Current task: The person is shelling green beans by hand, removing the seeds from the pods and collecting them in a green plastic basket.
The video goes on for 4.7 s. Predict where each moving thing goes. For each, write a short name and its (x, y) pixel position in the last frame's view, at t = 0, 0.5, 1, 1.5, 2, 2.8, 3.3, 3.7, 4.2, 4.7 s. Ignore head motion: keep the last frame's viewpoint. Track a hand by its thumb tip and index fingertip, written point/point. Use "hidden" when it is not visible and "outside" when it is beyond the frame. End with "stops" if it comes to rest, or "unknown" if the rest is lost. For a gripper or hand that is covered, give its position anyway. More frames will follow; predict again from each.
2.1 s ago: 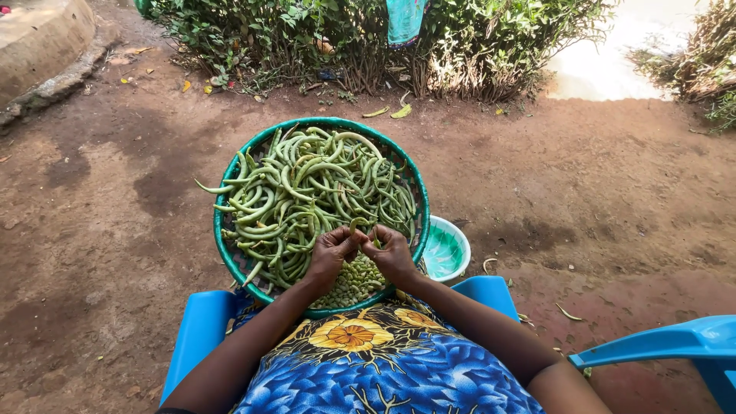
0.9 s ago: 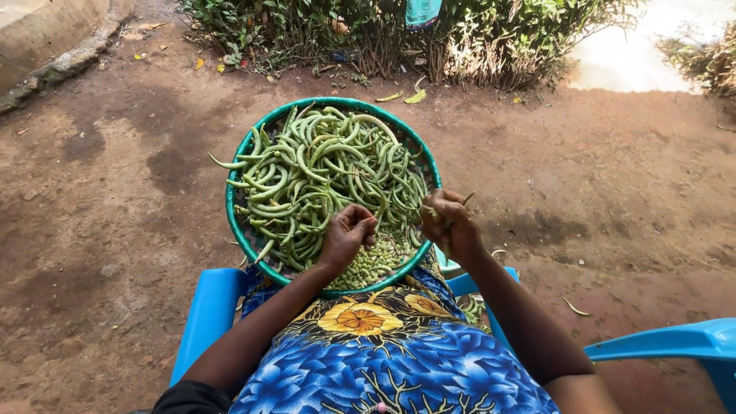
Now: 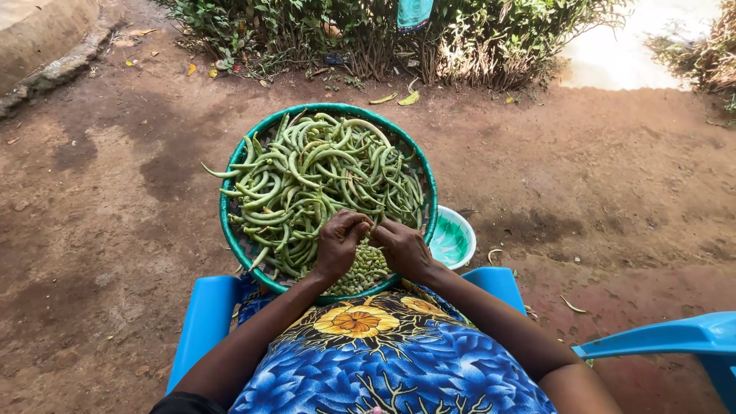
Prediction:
green bean pod: (373, 227) (370, 235) (375, 249) (373, 228) (372, 227) (373, 218) (365, 223) (382, 238) (380, 232) (373, 222)
left hand: (365, 218)/(371, 220) (358, 212)/(366, 217) (365, 220)/(373, 221) (380, 232)/(374, 230) (371, 232)/(373, 239) (362, 220)/(362, 220) (363, 212)/(367, 222) (373, 217)/(378, 230) (369, 225)/(378, 234) (357, 213)/(366, 217)
right hand: (375, 238)/(373, 241) (375, 231)/(369, 245) (372, 245)/(373, 253) (373, 230)/(384, 244) (376, 232)/(384, 248) (373, 220)/(377, 234) (363, 226)/(369, 240) (375, 227)/(383, 247) (377, 226)/(391, 246) (373, 224)/(371, 239)

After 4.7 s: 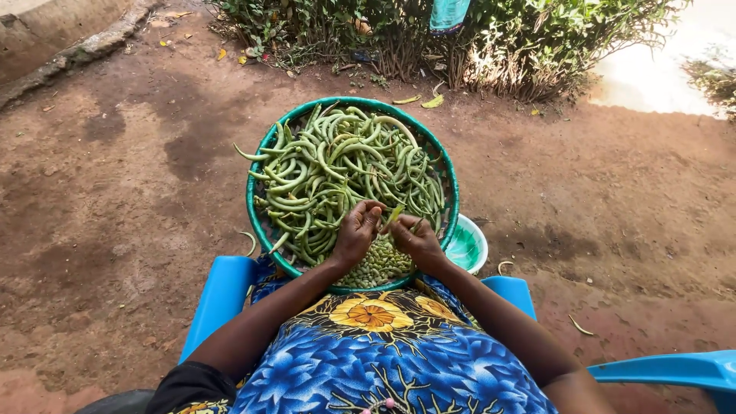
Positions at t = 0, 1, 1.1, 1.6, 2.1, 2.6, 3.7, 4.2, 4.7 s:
green bean pod: (392, 217) (389, 221) (388, 219) (390, 226) (393, 214) (390, 221) (545, 244) hidden hidden
left hand: (377, 206)/(386, 211) (389, 215)/(386, 217) (388, 215)/(377, 206) (380, 206)/(381, 215) (385, 208)/(387, 213) (385, 208)/(390, 222) (407, 258)/(404, 251) (315, 233)/(276, 198) (269, 210)/(256, 196)
right hand: (392, 220)/(388, 233) (393, 218)/(387, 208) (394, 218)/(390, 209) (393, 226)/(388, 227) (398, 217)/(399, 217) (392, 223)/(390, 226) (540, 243)/(543, 240) (480, 223)/(487, 214) (453, 220)/(463, 194)

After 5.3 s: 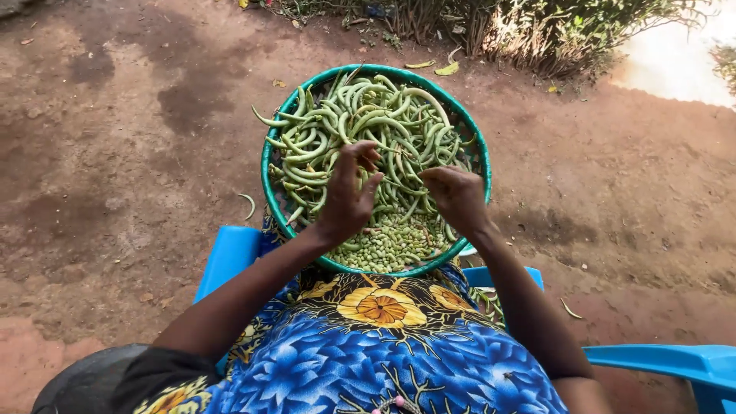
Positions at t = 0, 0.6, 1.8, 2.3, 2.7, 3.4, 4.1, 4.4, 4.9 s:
green bean pod: hidden (416, 188) (392, 185) (402, 182) stops
left hand: (381, 172)/(374, 145) (392, 189)/(394, 182) (400, 192)/(400, 195) (414, 195)/(399, 198) (412, 194)/(399, 201) (413, 201)/(407, 210) (411, 204)/(412, 197) (403, 198)/(402, 188) (404, 197)/(401, 197)
right hand: (427, 178)/(421, 173) (426, 181)/(425, 167) (403, 206)/(399, 217) (407, 206)/(405, 203) (409, 207)/(404, 210) (415, 212)/(410, 213) (415, 203)/(407, 201) (413, 195)/(407, 192) (409, 200)/(407, 199)

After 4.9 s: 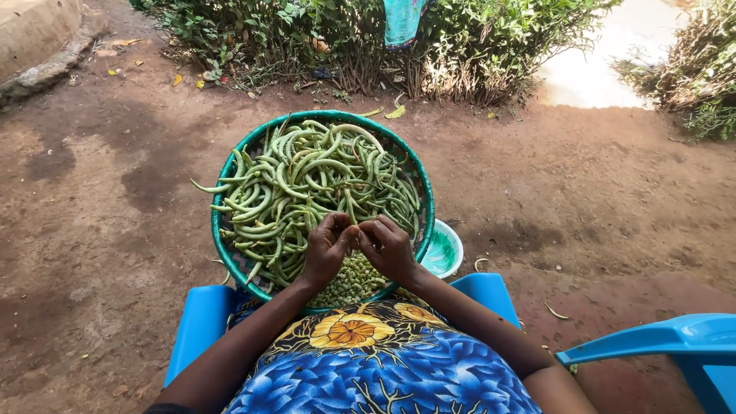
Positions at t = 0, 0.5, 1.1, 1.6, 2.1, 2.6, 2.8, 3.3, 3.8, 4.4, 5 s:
green bean pod: (351, 215) (352, 222) (352, 215) (358, 220) (354, 228) (350, 225) (353, 230) (398, 208) (394, 218) (390, 231) (373, 237)
left hand: (354, 226)/(352, 227) (363, 228)/(364, 234) (349, 222)/(360, 215) (351, 223)/(360, 215) (367, 231)/(361, 230) (355, 224)/(361, 230) (359, 228)/(358, 232) (342, 217)/(354, 220) (349, 224)/(363, 211) (360, 229)/(349, 206) (350, 222)/(348, 215)
right hand: (357, 228)/(355, 227) (370, 229)/(362, 233) (358, 228)/(355, 218) (364, 226)/(358, 219) (367, 233)/(363, 236) (363, 228)/(357, 221) (366, 229)/(360, 227) (379, 209)/(384, 198) (375, 252)/(361, 241) (372, 228)/(375, 222) (362, 232)/(357, 227)

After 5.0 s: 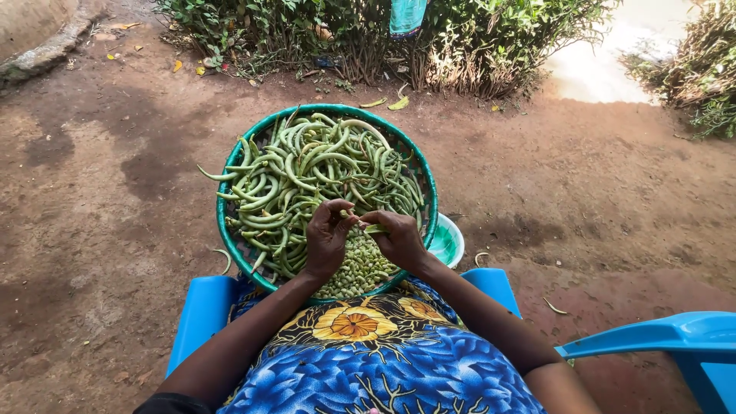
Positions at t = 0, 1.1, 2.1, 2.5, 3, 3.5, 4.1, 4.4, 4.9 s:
green bean pod: (376, 229) (375, 239) (378, 240) (380, 240) (387, 232) (371, 243) (379, 235) (370, 247) (373, 245)
green bean pod: (351, 215) (349, 214) (352, 213) (356, 221) (352, 219) (350, 217) (366, 216) (350, 224) (353, 227)
left hand: (354, 214)/(351, 206) (360, 215)/(359, 217) (358, 213)/(363, 209) (370, 223)/(367, 223) (363, 222)/(363, 224) (353, 223)/(359, 224) (367, 224)/(372, 237) (367, 219)/(362, 226) (371, 226)/(366, 226)
right hand: (366, 224)/(360, 219) (369, 227)/(362, 225) (365, 227)/(361, 234) (370, 221)/(372, 233) (369, 219)/(373, 233) (363, 228)/(364, 227) (377, 217)/(374, 222) (364, 226)/(367, 234) (364, 229)/(374, 237)

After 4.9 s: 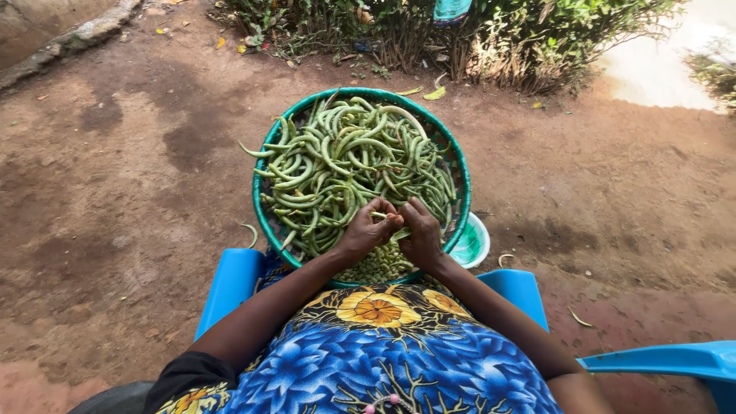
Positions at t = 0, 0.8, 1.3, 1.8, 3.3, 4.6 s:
green bean pod: (401, 235) (408, 230) (409, 226) (405, 233) (424, 216) (434, 211)
green bean pod: (383, 215) (381, 213) (391, 208) (388, 217) (393, 214) (400, 216)
left hand: (401, 216)/(396, 215) (392, 215)/(392, 212) (395, 212)/(389, 202) (406, 217)/(389, 211) (388, 199)/(392, 209) (397, 212)/(396, 214)
right hand: (395, 217)/(403, 227) (395, 207)/(398, 220) (401, 205)/(394, 208) (407, 231)/(399, 221) (396, 215)/(393, 216) (408, 215)/(402, 213)

